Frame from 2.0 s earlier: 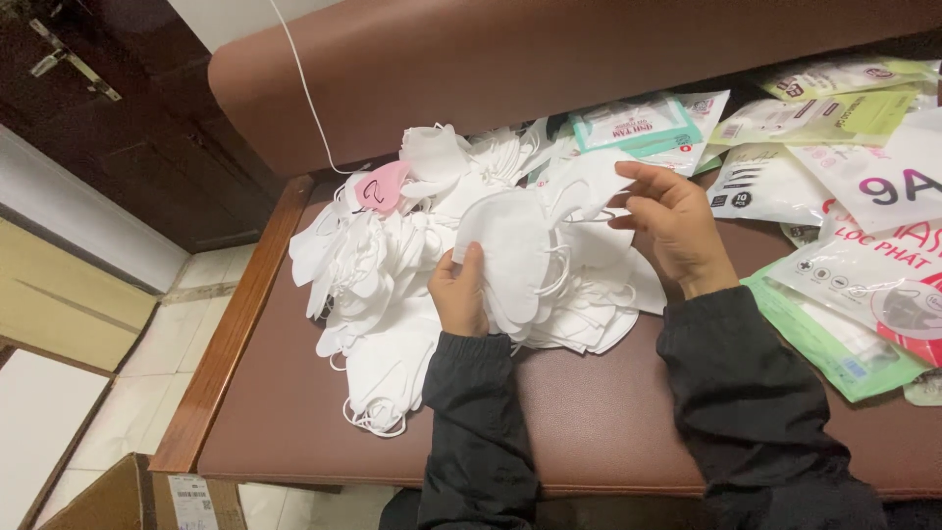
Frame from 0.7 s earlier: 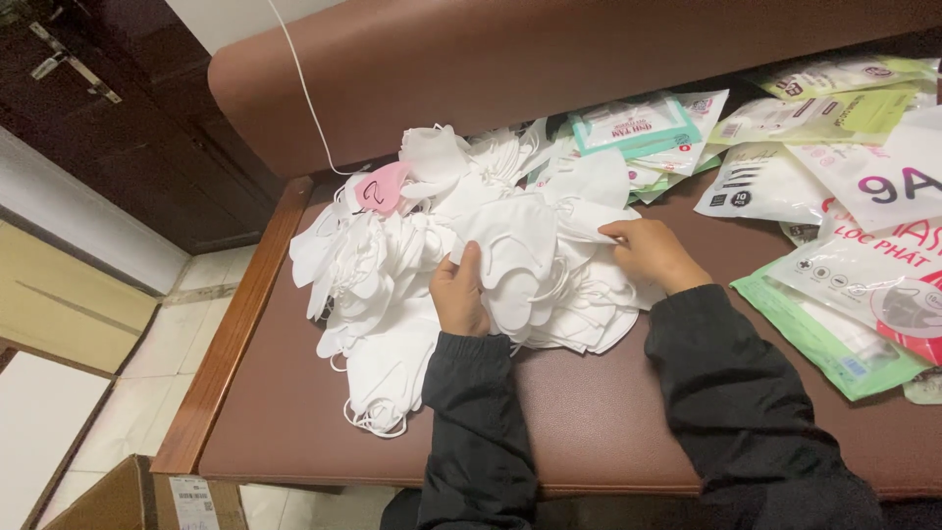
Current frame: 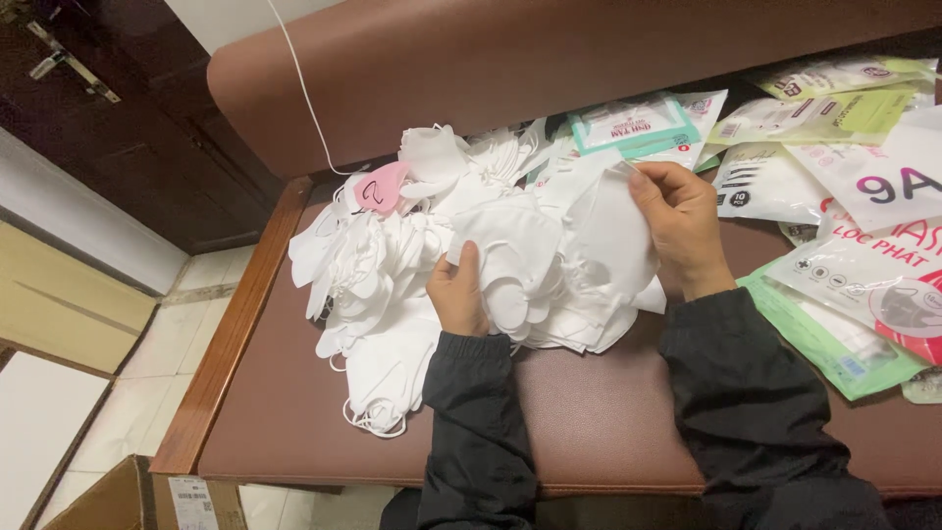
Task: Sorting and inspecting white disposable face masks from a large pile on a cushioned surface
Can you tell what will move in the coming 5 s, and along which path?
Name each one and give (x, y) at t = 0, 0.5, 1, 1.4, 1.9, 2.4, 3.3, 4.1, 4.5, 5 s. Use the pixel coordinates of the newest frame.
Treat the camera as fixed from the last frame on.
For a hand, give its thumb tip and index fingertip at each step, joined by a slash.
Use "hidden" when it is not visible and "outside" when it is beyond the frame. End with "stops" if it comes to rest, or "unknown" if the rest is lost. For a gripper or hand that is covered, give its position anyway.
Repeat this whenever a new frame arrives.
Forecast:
stack of white face masks: (506, 268) (534, 284) (537, 284) (522, 274) (523, 273) (525, 274) (515, 273) (519, 268) (533, 291) (482, 262)
white face mask: (608, 236) (557, 281) (557, 284) (565, 263) (577, 258) (540, 255) (515, 254) hidden hidden hidden
white face mask: hidden hidden hidden hidden hidden hidden (591, 255) (569, 279) (539, 287) (480, 254)
left hand: (470, 240)/(469, 243) (521, 241)/(517, 238) (526, 249)/(526, 244) (490, 245)/(494, 245) (497, 245)/(502, 246) (506, 245)/(502, 244) (478, 246)/(466, 239) (491, 261)/(502, 240) (508, 256)/(505, 251) (445, 252)/(439, 239)
right hand: (637, 171)/(634, 168) (556, 227)/(564, 214) (551, 236)/(559, 223) (582, 219)/(586, 216) (586, 208)/(594, 207) (590, 228)/(588, 214) (608, 239)/(597, 231) (577, 236)/(573, 225) (563, 219)/(562, 212) (539, 281)/(560, 217)

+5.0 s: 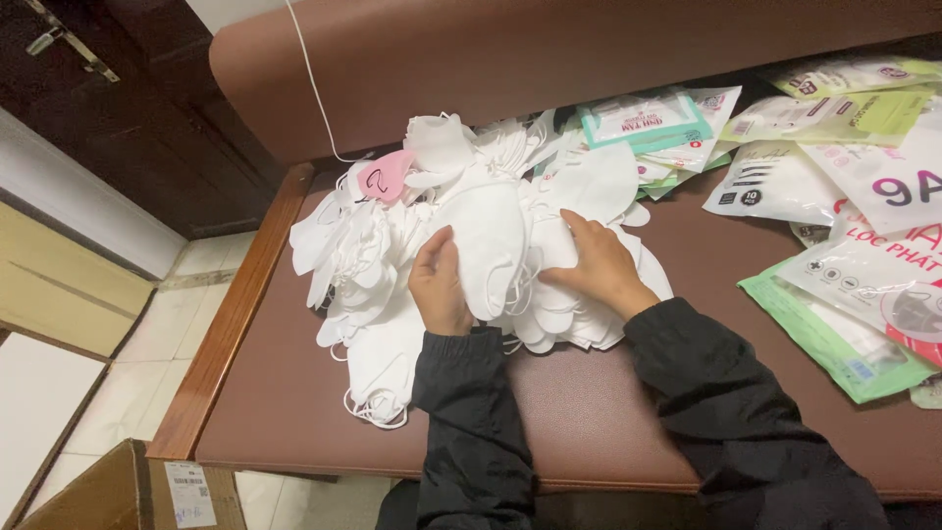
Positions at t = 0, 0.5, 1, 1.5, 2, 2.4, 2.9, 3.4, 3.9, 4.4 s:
stack of white face masks: (486, 256) (492, 257) (507, 275) (511, 265) (504, 263) (510, 272) (507, 257) (475, 250) (485, 254) (508, 270)
white face mask: (556, 247) (570, 244) (531, 224) (512, 250) (503, 245) hidden hidden hidden hidden hidden
white face mask: hidden hidden hidden (582, 241) (600, 195) (539, 228) (509, 244) (474, 238) (485, 243) hidden
white face mask: hidden hidden hidden hidden hidden hidden hidden (551, 263) (578, 221) (543, 210)
left hand: (449, 245)/(443, 231) (456, 245)/(452, 233) (478, 230)/(487, 229) (469, 245)/(471, 248) (462, 240)/(463, 241) (476, 241)/(476, 244) (470, 232)/(469, 230) (438, 235)/(436, 233) (463, 246)/(461, 232) (476, 226)/(487, 230)
right hand: (544, 277)/(566, 213) (590, 233)/(595, 219) (564, 217)/(571, 215) (579, 243)/(602, 206) (639, 173)/(642, 176) (579, 204)/(588, 205) (563, 216)/(565, 216) (551, 261)/(562, 239) (608, 204)/(618, 199) (594, 196)/(599, 196)

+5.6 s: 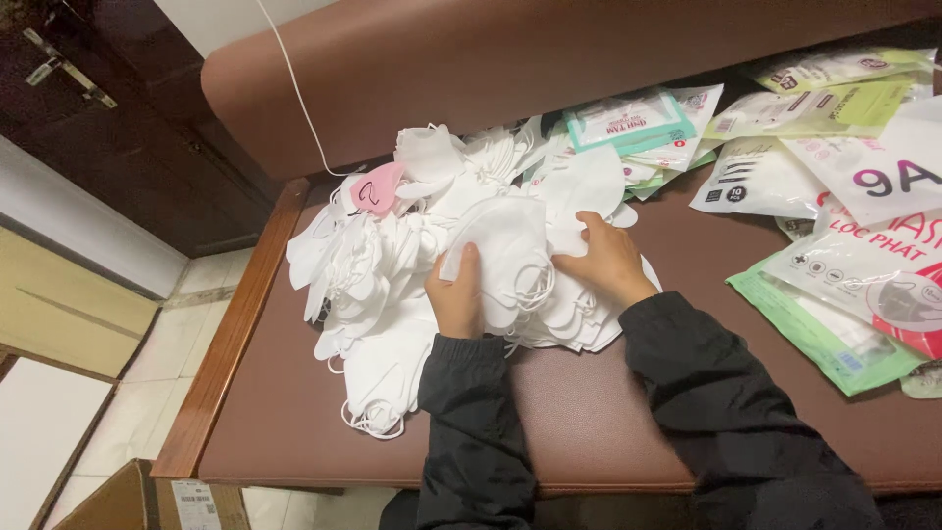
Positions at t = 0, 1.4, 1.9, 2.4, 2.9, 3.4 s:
stack of white face masks: (500, 265) (503, 273) (499, 269) (496, 268) (517, 264) (456, 250)
small bunch of white face masks: (568, 258) (549, 237) (553, 225) (555, 225) (530, 252) (459, 237)
left hand: (476, 240)/(473, 242) (481, 230)/(483, 234) (483, 243)/(471, 242) (478, 233)/(467, 231) (515, 246)/(492, 245) (433, 245)/(429, 236)
right hand: (554, 259)/(580, 217) (568, 208)/(582, 189) (584, 195)/(593, 186) (582, 195)/(590, 184) (540, 223)/(551, 216) (547, 256)/(571, 213)

